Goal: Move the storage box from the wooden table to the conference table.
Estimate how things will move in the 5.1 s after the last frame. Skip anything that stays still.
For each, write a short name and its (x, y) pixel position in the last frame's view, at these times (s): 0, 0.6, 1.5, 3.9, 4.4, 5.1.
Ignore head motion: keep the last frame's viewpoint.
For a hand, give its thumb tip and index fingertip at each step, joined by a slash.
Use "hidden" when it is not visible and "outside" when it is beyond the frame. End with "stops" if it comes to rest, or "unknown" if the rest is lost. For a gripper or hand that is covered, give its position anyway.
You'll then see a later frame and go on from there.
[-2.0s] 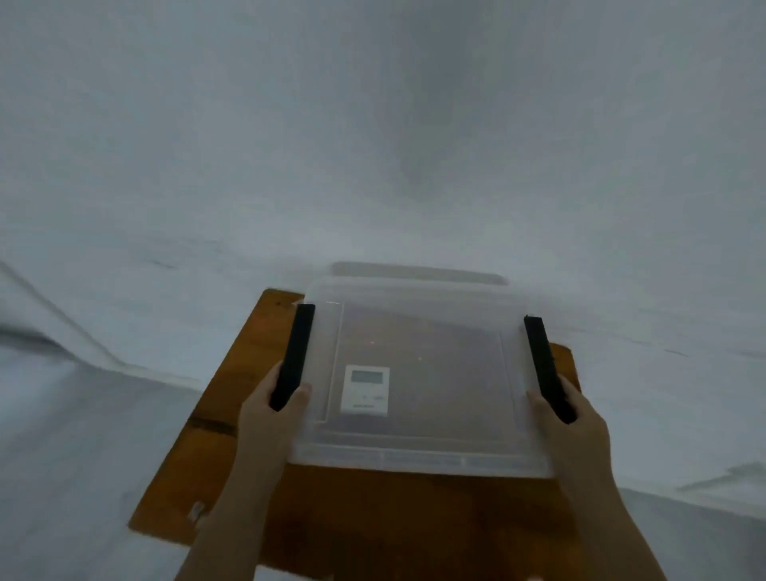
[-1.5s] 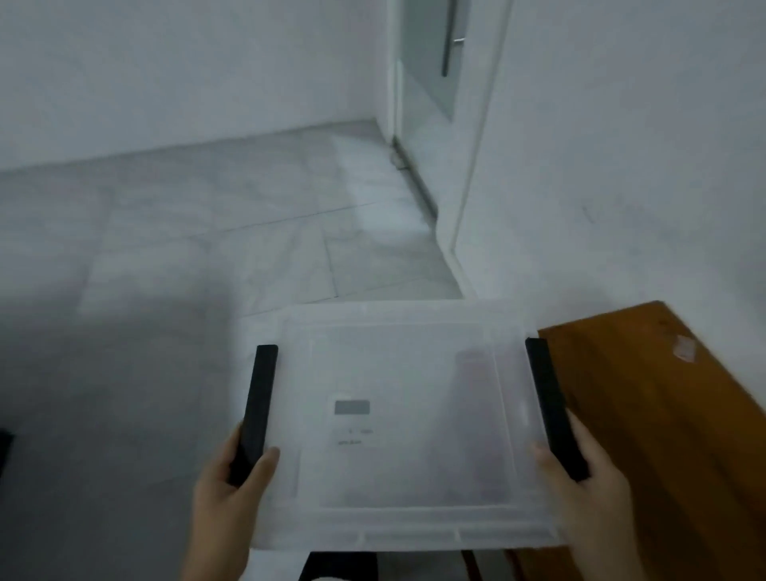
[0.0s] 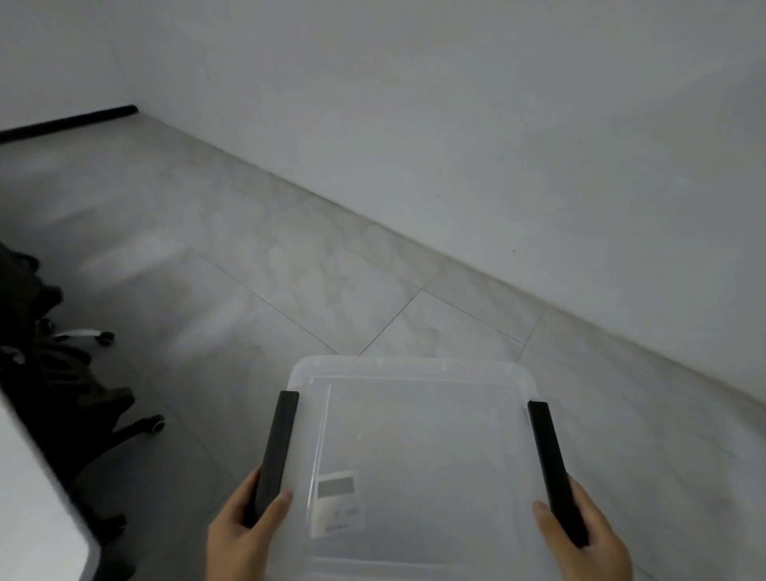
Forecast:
clear plastic storage box with black latches: (414, 479) (377, 236) (242, 135) outside outside outside
clear plastic box lid: (414, 470) (374, 239) (242, 141) outside outside outside
left hand: (294, 496)/(277, 459) (319, 251)/(303, 247) (207, 143)/(195, 143) outside outside outside
right hand: (526, 504)/(545, 470) (425, 208)/(428, 198) (270, 116)/(272, 111) outside outside outside

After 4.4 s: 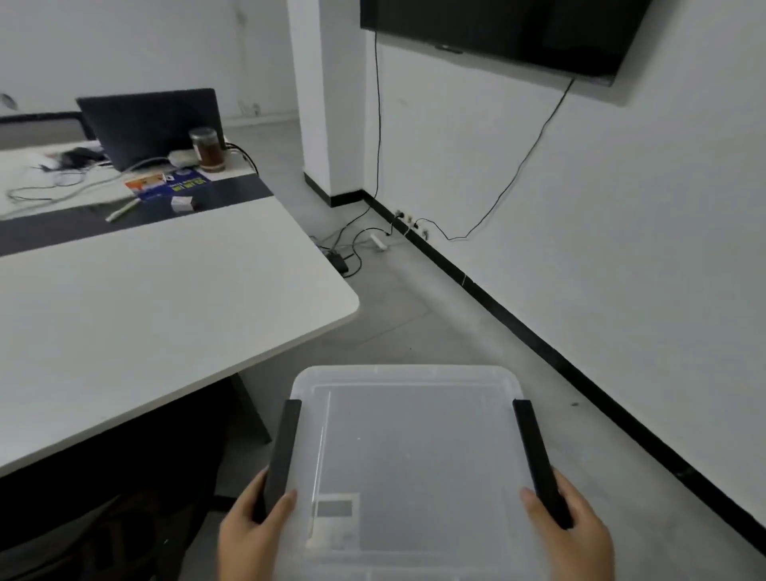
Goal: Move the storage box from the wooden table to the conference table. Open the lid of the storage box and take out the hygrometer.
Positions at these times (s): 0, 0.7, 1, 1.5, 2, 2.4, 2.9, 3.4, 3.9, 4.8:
clear plastic storage box with black latches: (409, 482) (275, 289) (250, 278) (227, 281) stops
clear plastic box lid: (409, 470) (271, 292) (248, 280) (233, 287) (227, 287) (227, 287) (227, 287) (227, 287) (223, 285) (6, 313)
left hand: (297, 494)/(277, 464) (189, 327)/(162, 324) (161, 302)/(141, 297) (140, 292)/(105, 288) (197, 256)/(183, 264) (198, 254)/(183, 246) (145, 264)/(132, 282) (103, 288)/(112, 298) (125, 303)/(124, 302) outside
right hand: (516, 494)/(535, 469) (336, 252)/(342, 241) (303, 248)/(311, 239) (280, 253)/(294, 251) (278, 236)/(291, 243) (295, 240)/(293, 252) (211, 258)/(224, 267) (209, 256)/(221, 263) (275, 236)/(289, 243) (89, 247)/(101, 248)

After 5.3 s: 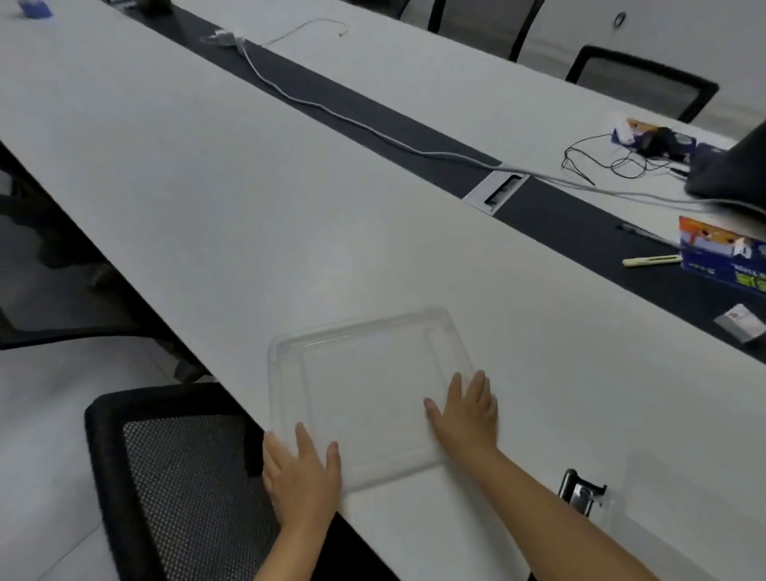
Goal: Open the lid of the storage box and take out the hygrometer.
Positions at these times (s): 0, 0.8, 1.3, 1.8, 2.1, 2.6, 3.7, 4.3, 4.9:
left hand: (330, 454)/(294, 434) (633, 565)/(626, 486) (622, 568)/(617, 489) outside/(644, 522) outside outside outside outside outside
right hand: (429, 397)/(460, 369) outside outside outside outside outside outside outside outside

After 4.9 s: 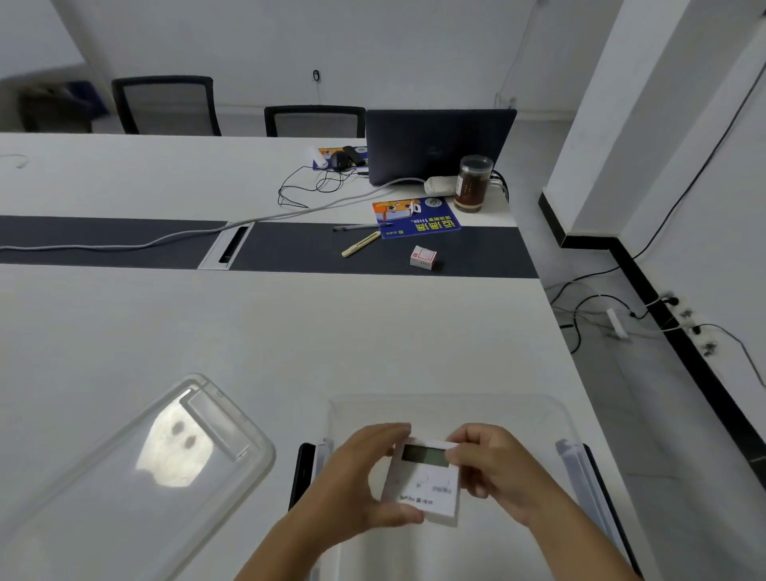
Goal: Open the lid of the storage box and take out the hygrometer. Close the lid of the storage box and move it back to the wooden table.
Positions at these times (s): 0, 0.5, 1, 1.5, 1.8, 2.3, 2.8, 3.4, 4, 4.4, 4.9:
clear plastic box lid: (134, 491) (134, 491) (134, 491) (134, 491) (134, 491) (126, 518) (219, 389) (463, 521) (458, 498) (456, 482) (446, 483)
white digital hygrometer: (424, 480) (440, 312) (419, 290) (409, 283) stops
left hand: (439, 533)/(433, 431) (366, 394)/(367, 391) (365, 394)/(360, 391) (362, 380)/(360, 376) (219, 441)/(201, 425) outside (96, 472)/(79, 461) (337, 454)/(308, 421) (323, 444)/(316, 433) (410, 445)/(384, 442) (425, 466)/(403, 450)
right hand: (445, 463)/(444, 462) (445, 319)/(454, 307) (415, 292)/(426, 281) (396, 301)/(415, 289) (271, 364)/(282, 334) (194, 452)/(218, 407) (317, 316)/(324, 296) (594, 483)/(611, 508) (582, 468)/(591, 465) (557, 482)/(608, 462) (562, 488)/(602, 490)

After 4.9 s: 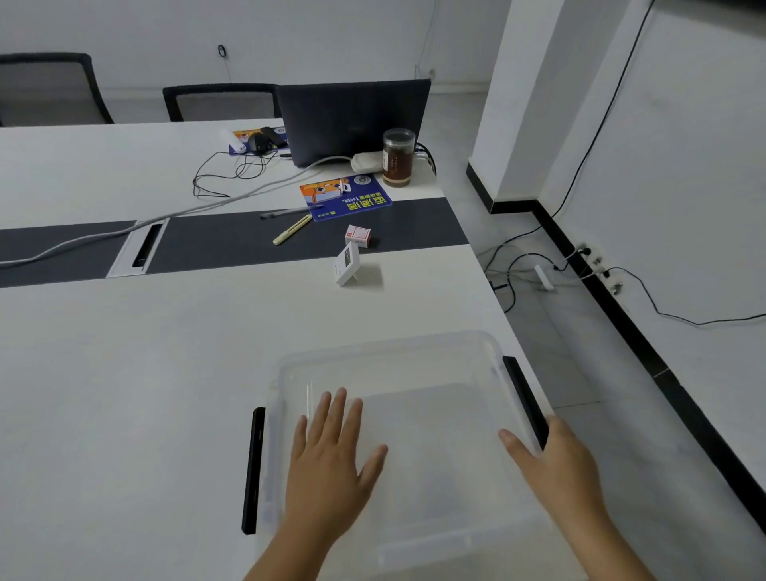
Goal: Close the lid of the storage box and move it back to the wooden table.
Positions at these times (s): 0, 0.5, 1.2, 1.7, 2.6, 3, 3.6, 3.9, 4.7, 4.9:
clear plastic storage box with black latches: (401, 455) (401, 455) (401, 455) (403, 465) outside outside hidden hidden hidden hidden
clear plastic box lid: (401, 443) (401, 443) (401, 443) (400, 453) outside hidden hidden hidden hidden hidden
left hand: (375, 435)/(355, 425) (378, 430)/(356, 426) (286, 480)/(259, 478) (293, 489)/(258, 463) outside unknown
right hand: (500, 428)/(534, 423) (493, 450)/(530, 450) (494, 435)/(522, 421) (492, 444)/(519, 418) outside/(399, 487) outside unknown

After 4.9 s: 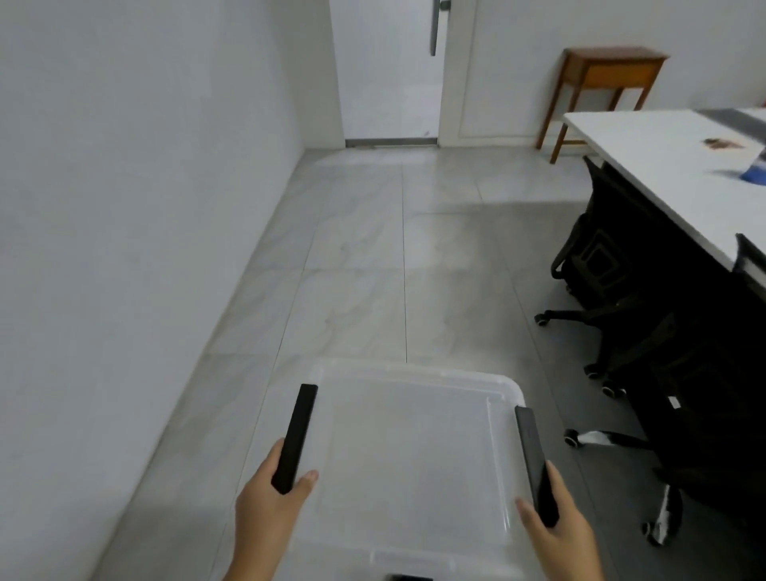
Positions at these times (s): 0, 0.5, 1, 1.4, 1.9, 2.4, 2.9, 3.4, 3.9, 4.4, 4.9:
clear plastic storage box with black latches: (413, 473) (399, 245) (419, 162) (432, 125) (469, 97) (524, 79) (575, 69) (631, 62) (660, 46) (645, 30) (624, 33)
clear plastic box lid: (413, 461) (399, 240) (419, 159) (432, 123) (470, 95) (525, 78) (577, 68) (632, 61) (661, 45) (646, 28) (624, 30)
left hand: (315, 473)/(288, 436) (348, 252)/(331, 244) (385, 167)/(372, 165) (404, 129)/(394, 127) (446, 95)/(442, 94) (503, 80)/(499, 79) (557, 69)/(555, 68) (610, 63)/(605, 63) (641, 46)/(634, 47) (629, 29)/(621, 29) (608, 29)/(607, 29)
right hand: (514, 510)/(538, 461) (451, 248)/(466, 232) (456, 160)/(466, 153) (461, 123)/(470, 120) (488, 100)/(501, 99) (542, 80)/(554, 79) (591, 70)/(602, 70) (650, 62)/(661, 61) (681, 45)/(692, 43) (663, 31)/(670, 29) (639, 31)/(640, 32)

